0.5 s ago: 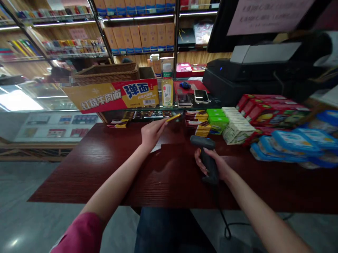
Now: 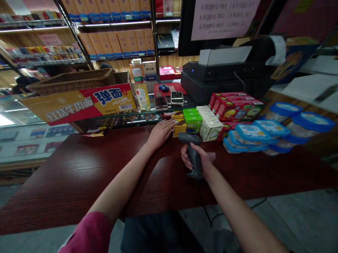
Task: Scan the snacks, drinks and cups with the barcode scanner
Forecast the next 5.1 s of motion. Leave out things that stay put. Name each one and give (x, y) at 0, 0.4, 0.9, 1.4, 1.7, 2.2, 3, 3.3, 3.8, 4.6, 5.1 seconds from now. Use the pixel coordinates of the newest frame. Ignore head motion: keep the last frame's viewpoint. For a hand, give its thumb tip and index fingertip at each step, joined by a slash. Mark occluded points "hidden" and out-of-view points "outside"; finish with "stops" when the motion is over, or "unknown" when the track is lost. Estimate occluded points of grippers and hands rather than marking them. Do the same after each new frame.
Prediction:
dark gray barcode scanner: (193, 153) (177, 154) (120, 146) (117, 150) (117, 151) (144, 156) (192, 146) (186, 150) (139, 153) (129, 155) (128, 157)
yellow and maroon snack packet: (96, 131) (96, 131) (98, 132) (112, 145) (112, 145) (108, 135) (176, 120) (174, 121) stops
yellow and maroon snack packet: hidden hidden hidden (97, 133) (97, 133) (97, 133) (97, 133) (97, 133) (99, 132) (120, 148) (121, 148)
left hand: (173, 131)/(177, 123) (121, 138)/(123, 128) (96, 138)/(99, 133) (109, 138)/(111, 141) (109, 137)/(110, 141) (103, 134)/(106, 133) (175, 127)/(180, 122) (151, 135)/(156, 126) (98, 139)/(101, 132) (115, 140)/(119, 141) (118, 140)/(122, 145)
right hand: (190, 144)/(186, 152) (175, 147)/(171, 156) (116, 138)/(116, 146) (110, 144)/(113, 153) (109, 147)/(113, 155) (139, 149)/(140, 158) (193, 138)/(188, 147) (186, 142)/(181, 150) (137, 147)/(135, 156) (124, 149)/(125, 157) (120, 153)/(124, 161)

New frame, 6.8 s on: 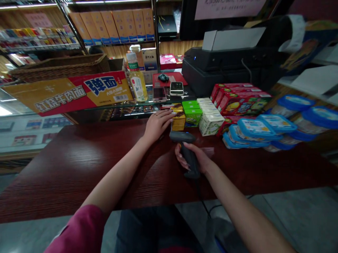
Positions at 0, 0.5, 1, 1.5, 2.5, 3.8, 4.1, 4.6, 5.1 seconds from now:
dark gray barcode scanner: (187, 153) (187, 152) (190, 151) (186, 153) (159, 150) (159, 150) (162, 149) (194, 149) (169, 158)
yellow and maroon snack packet: (173, 115) (173, 115) (173, 115) (173, 115) (173, 115) (173, 115) (173, 115) (173, 115) (152, 136)
yellow and maroon snack packet: (174, 110) (175, 110) (169, 112) (153, 122) (144, 133) (127, 122) stops
left hand: (172, 121)/(177, 115) (170, 122)/(171, 110) (161, 126)/(160, 113) (143, 127)/(145, 122) (136, 132)/(139, 129) (138, 133)/(131, 121) (138, 132)/(132, 120) (167, 123)/(168, 115) (141, 130)/(144, 134)
right hand: (183, 144)/(179, 153) (183, 142)/(179, 152) (186, 142)/(182, 150) (183, 145)/(179, 153) (152, 143)/(154, 152) (153, 143)/(153, 151) (157, 141)/(156, 149) (193, 140)/(189, 148) (165, 151)/(164, 160)

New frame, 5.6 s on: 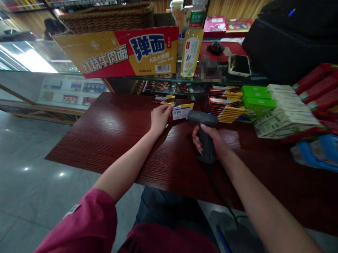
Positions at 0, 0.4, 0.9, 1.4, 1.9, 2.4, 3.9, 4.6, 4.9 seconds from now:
dark gray barcode scanner: (205, 134) (207, 135) (209, 135) (209, 135) (234, 143) (262, 152) (217, 139) stops
yellow and maroon snack packet: (226, 101) (226, 101) (226, 101) (226, 101) (226, 101) (212, 112) (177, 110) (165, 95) (165, 95)
yellow and maroon snack packet: (182, 112) (183, 116) (164, 99) (166, 98) (165, 97) (165, 97) (165, 97) hidden hidden
left hand: (173, 105)/(174, 108) (175, 115)/(178, 111) (150, 102)/(159, 98) (161, 108)/(164, 100) (195, 114)/(201, 95) (197, 107)/(197, 107) (166, 110)/(167, 106) (160, 105)/(162, 95) (164, 109)/(166, 98)
right hand: (200, 125)/(195, 134) (202, 125)/(197, 134) (205, 125)/(199, 134) (204, 125)/(198, 134) (235, 135)/(223, 142) (266, 142)/(246, 149) (215, 128)/(206, 138) (212, 129)/(203, 139) (211, 129)/(204, 139)

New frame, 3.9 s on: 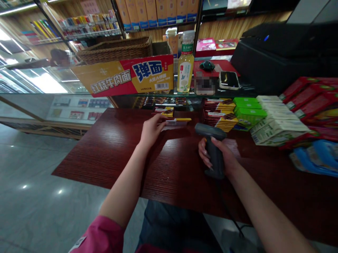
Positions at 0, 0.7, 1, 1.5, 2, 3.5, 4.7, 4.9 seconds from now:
dark gray barcode scanner: (214, 148) (212, 147) (212, 148) (254, 144) (229, 152) (213, 155) (256, 150) (240, 155)
yellow and maroon snack packet: (176, 122) (164, 108) (164, 109) (164, 109) (164, 109) hidden hidden hidden
yellow and maroon snack packet: (221, 115) (221, 115) (221, 115) (221, 115) (190, 122) (164, 108) stops
yellow and maroon snack packet: hidden hidden hidden hidden (221, 117) (221, 117) (211, 121) (194, 129)
left hand: (166, 123)/(167, 119) (160, 118)/(162, 109) (164, 121)/(165, 111) (211, 127)/(221, 115) (181, 123)/(181, 119) (157, 114)/(161, 110) (198, 125)/(200, 120) (186, 123)/(185, 123)
right hand: (211, 138)/(204, 148) (209, 139)/(202, 148) (208, 139)/(202, 149) (262, 133)/(245, 141) (227, 142)/(218, 151) (207, 146)/(203, 156) (265, 140)/(246, 149) (242, 145)/(228, 154)

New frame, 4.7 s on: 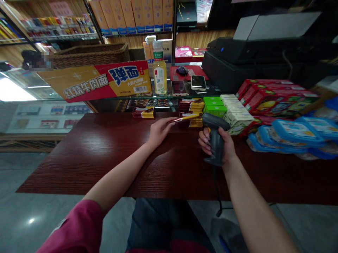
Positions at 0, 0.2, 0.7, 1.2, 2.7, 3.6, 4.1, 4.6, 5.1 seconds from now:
dark gray barcode scanner: (215, 137) (204, 142) (191, 146) (191, 147) (196, 141) (197, 144) (193, 144) stops
yellow and maroon snack packet: (185, 118) (173, 126) (174, 131) (173, 131) (144, 108) (144, 108) (144, 108) hidden hidden
yellow and maroon snack packet: hidden (193, 116) (193, 116) (193, 116) (193, 116) (175, 130) (176, 130) (141, 103) (144, 105)
left hand: (174, 122)/(176, 118) (163, 121)/(165, 122) (167, 124)/(168, 127) (166, 125)/(168, 127) (149, 119)/(152, 109) (167, 125)/(168, 125) (167, 125)/(169, 125) (132, 109)/(136, 105) (132, 113)/(136, 107)
right hand: (220, 128)/(210, 138) (204, 134)/(197, 143) (185, 138)/(185, 147) (185, 139)/(185, 147) (194, 132)/(190, 142) (192, 136)/(189, 145) (187, 136)/(187, 145) (189, 137)/(188, 148) (188, 137)/(186, 148)

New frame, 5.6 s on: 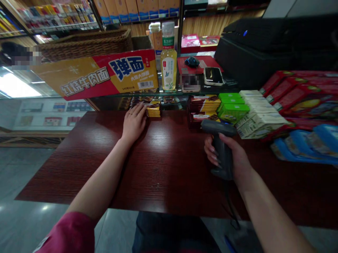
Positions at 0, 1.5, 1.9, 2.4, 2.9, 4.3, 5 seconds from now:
dark gray barcode scanner: (221, 146) (208, 156) (208, 157) (209, 156) (220, 145) (210, 156) (209, 157)
yellow and maroon snack packet: (206, 117) (182, 134) (151, 101) (148, 103) (148, 103) (148, 103) hidden
yellow and maroon snack packet: hidden (205, 119) (205, 119) (205, 119) (205, 119) (183, 135) (151, 105)
left hand: (147, 117)/(150, 106) (173, 129)/(177, 127) (144, 111)/(147, 105) (139, 110)/(143, 106) (176, 125)/(180, 112) (177, 128)/(176, 136) (144, 113)/(147, 108)
right hand: (218, 135)/(212, 144) (200, 147)/(200, 156) (201, 147)/(198, 158) (201, 145)/(197, 155) (215, 134)/(209, 143) (200, 147)/(200, 157) (201, 145)/(199, 157)

